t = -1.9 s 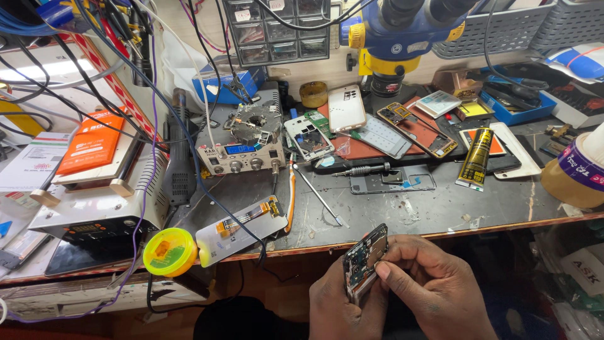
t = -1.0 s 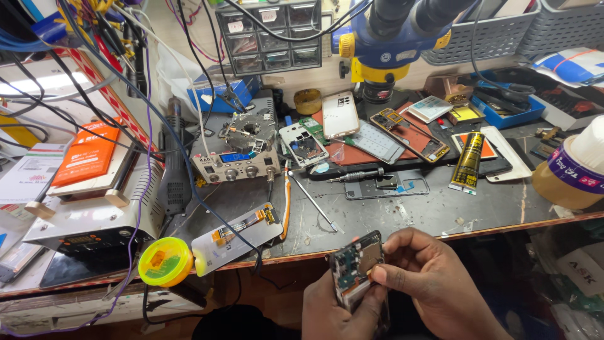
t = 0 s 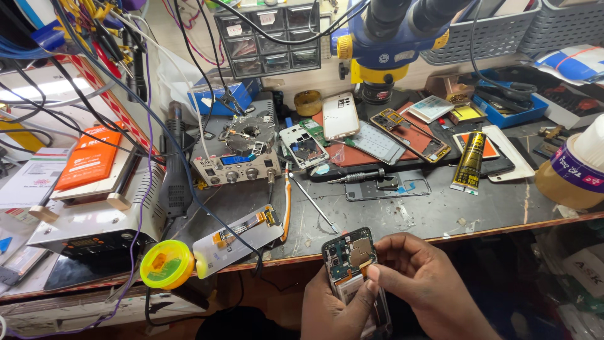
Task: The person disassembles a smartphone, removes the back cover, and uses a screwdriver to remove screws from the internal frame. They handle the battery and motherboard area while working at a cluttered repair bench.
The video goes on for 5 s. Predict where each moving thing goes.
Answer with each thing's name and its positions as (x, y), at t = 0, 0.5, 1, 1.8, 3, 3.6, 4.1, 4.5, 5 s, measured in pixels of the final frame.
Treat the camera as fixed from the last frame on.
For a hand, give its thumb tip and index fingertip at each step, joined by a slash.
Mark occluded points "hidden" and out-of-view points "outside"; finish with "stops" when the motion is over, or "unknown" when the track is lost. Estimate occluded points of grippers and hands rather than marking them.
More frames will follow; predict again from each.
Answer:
opened smartphone: (357, 281) (358, 282) (332, 276) (329, 294) (349, 280) (340, 278) (352, 274) (349, 275) (351, 279)
gold phone midframe: (411, 136) (411, 136) (411, 136) (407, 130) (338, 280) (328, 281) (344, 276) (341, 277) (343, 281)
left hand: (376, 282)/(366, 256) (375, 283)/(368, 258) (335, 256)/(335, 242) (273, 261)/(333, 252) (314, 256)/(340, 245) (284, 251)/(328, 238) (289, 250)/(333, 236) (287, 253)/(329, 236) (294, 254)/(342, 240)
right hand: (375, 269)/(374, 251) (376, 264)/(375, 252) (429, 221)/(437, 206) (420, 153)/(441, 114) (364, 315)/(368, 252) (394, 302)/(395, 313) (382, 324)/(381, 326) (389, 317)/(388, 325) (411, 304)/(398, 308)

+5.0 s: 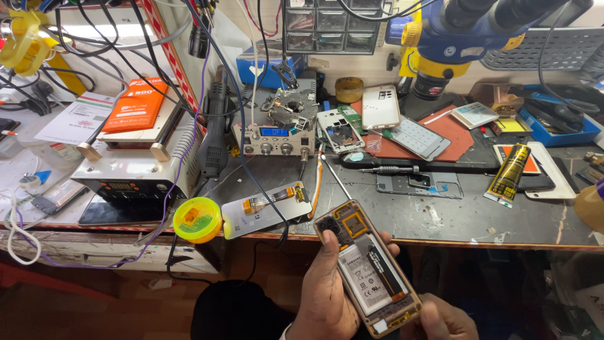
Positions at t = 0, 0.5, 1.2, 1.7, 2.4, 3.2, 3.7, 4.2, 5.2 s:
opened smartphone: (367, 268) (386, 294) (381, 299) (391, 316) (371, 286) (372, 276) (362, 265) (358, 253) (363, 263)
gold phone midframe: (367, 266) (388, 293) (380, 297) (394, 313) (374, 285) (373, 276) (363, 269) hidden hidden
left hand: (322, 232)/(370, 228) (360, 252)/(392, 258) (366, 255)/(396, 270) (387, 279)/(404, 303) (354, 240)/(381, 254) (330, 227)/(388, 237) (348, 229)/(349, 231) (366, 238)/(347, 230) (359, 248)/(344, 230)
right hand: (420, 303)/(405, 305) (430, 261)/(413, 270) (429, 245)/(406, 259) (398, 260)/(401, 273) (407, 294)/(399, 315) (403, 316)/(386, 323) (383, 320)/(414, 324) (385, 300)/(410, 303) (385, 269)/(389, 261)

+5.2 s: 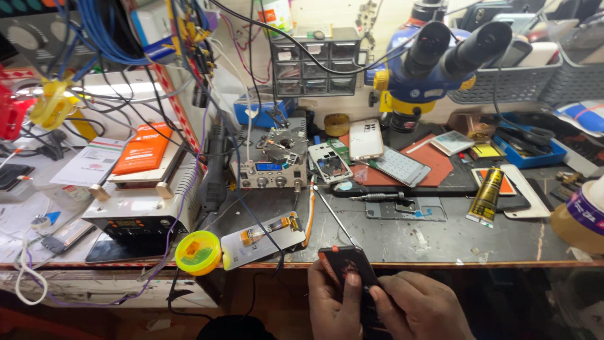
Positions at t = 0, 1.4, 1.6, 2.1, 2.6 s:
opened smartphone: (357, 288) (374, 304) (383, 312) (339, 217) (348, 218)
gold phone midframe: hidden (374, 304) (383, 312) (339, 215) (348, 216)
left hand: (352, 274)/(338, 256) (366, 334)/(355, 278) (364, 320)/(392, 320) (336, 224)/(334, 211) (348, 223)/(346, 212)
right hand: (378, 293)/(381, 285) (402, 318)/(404, 307) (402, 337)/(395, 324) (385, 199)/(383, 199) (389, 207)/(382, 203)

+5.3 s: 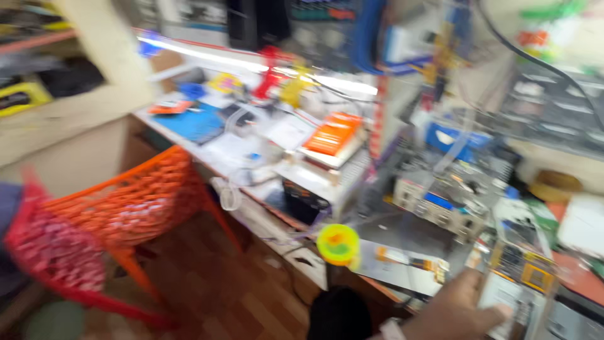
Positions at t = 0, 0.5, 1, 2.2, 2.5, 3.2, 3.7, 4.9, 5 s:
opened smartphone: (514, 293) (512, 314) (509, 335) (498, 325) (499, 332) outside outside outside outside
gold phone midframe: (514, 291) hidden hidden (498, 323) (500, 330) outside outside outside outside

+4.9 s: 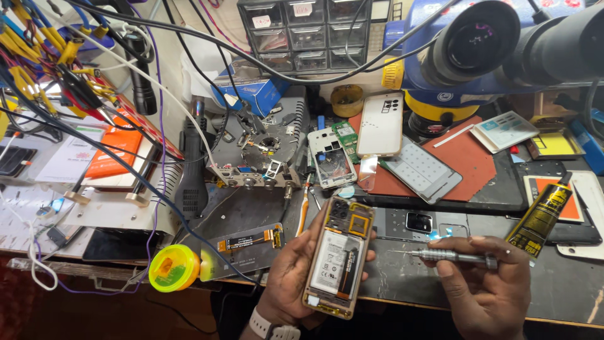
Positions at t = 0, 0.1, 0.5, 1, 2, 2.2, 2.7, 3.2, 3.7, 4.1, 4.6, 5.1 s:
silver precision screwdriver: (448, 256) (440, 260) (424, 265) (400, 255) (377, 236) (378, 238) (377, 233) (377, 228) (377, 225) (418, 243) (414, 246) (413, 247)
left hand: (305, 231)/(336, 202) (315, 229)/(345, 202) (327, 233)/(364, 222) (325, 236)/(362, 226) (326, 236)/(364, 239) (326, 233)/(361, 228) (328, 230)/(366, 234) (329, 230)/(370, 240) (327, 225)/(368, 233) (326, 226)/(370, 227) stops
right hand: (446, 268)/(475, 243) (434, 271)/(464, 247) (419, 276)/(445, 258) (398, 266)/(414, 245) (371, 253)/(379, 232) (372, 250)/(374, 226) (364, 236)/(369, 217) (368, 242)/(377, 221) (366, 240)/(373, 213) (406, 250)/(426, 226) (403, 254)/(423, 230) (403, 254)/(420, 234)

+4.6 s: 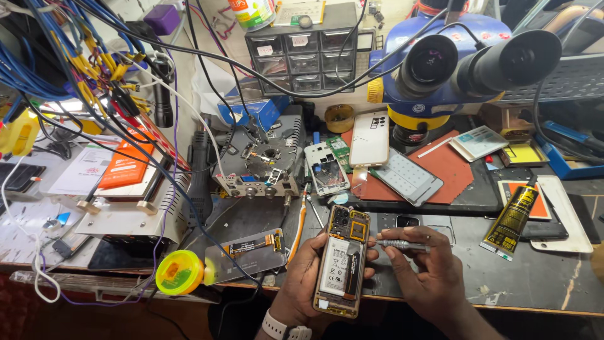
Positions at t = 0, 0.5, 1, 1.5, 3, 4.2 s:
opened smartphone: (342, 263) (342, 262) (343, 259) (342, 258) (336, 251) (373, 254)
gold phone midframe: (342, 261) (342, 260) (343, 257) (342, 257) (336, 249) hidden
silver precision screwdriver: (401, 245) (401, 246) (389, 235) (385, 233) (441, 264) (411, 243)
left hand: (321, 232)/(361, 231) (322, 231)/(359, 227) (325, 231)/(365, 237) (327, 229)/(366, 239) (312, 228)/(347, 219) (359, 254)/(339, 206)
right hand: (392, 253)/(408, 229) (392, 253)/(406, 233) (380, 242)/(386, 222) (375, 232)/(386, 214) (440, 257)/(429, 223) (401, 260)/(390, 230)

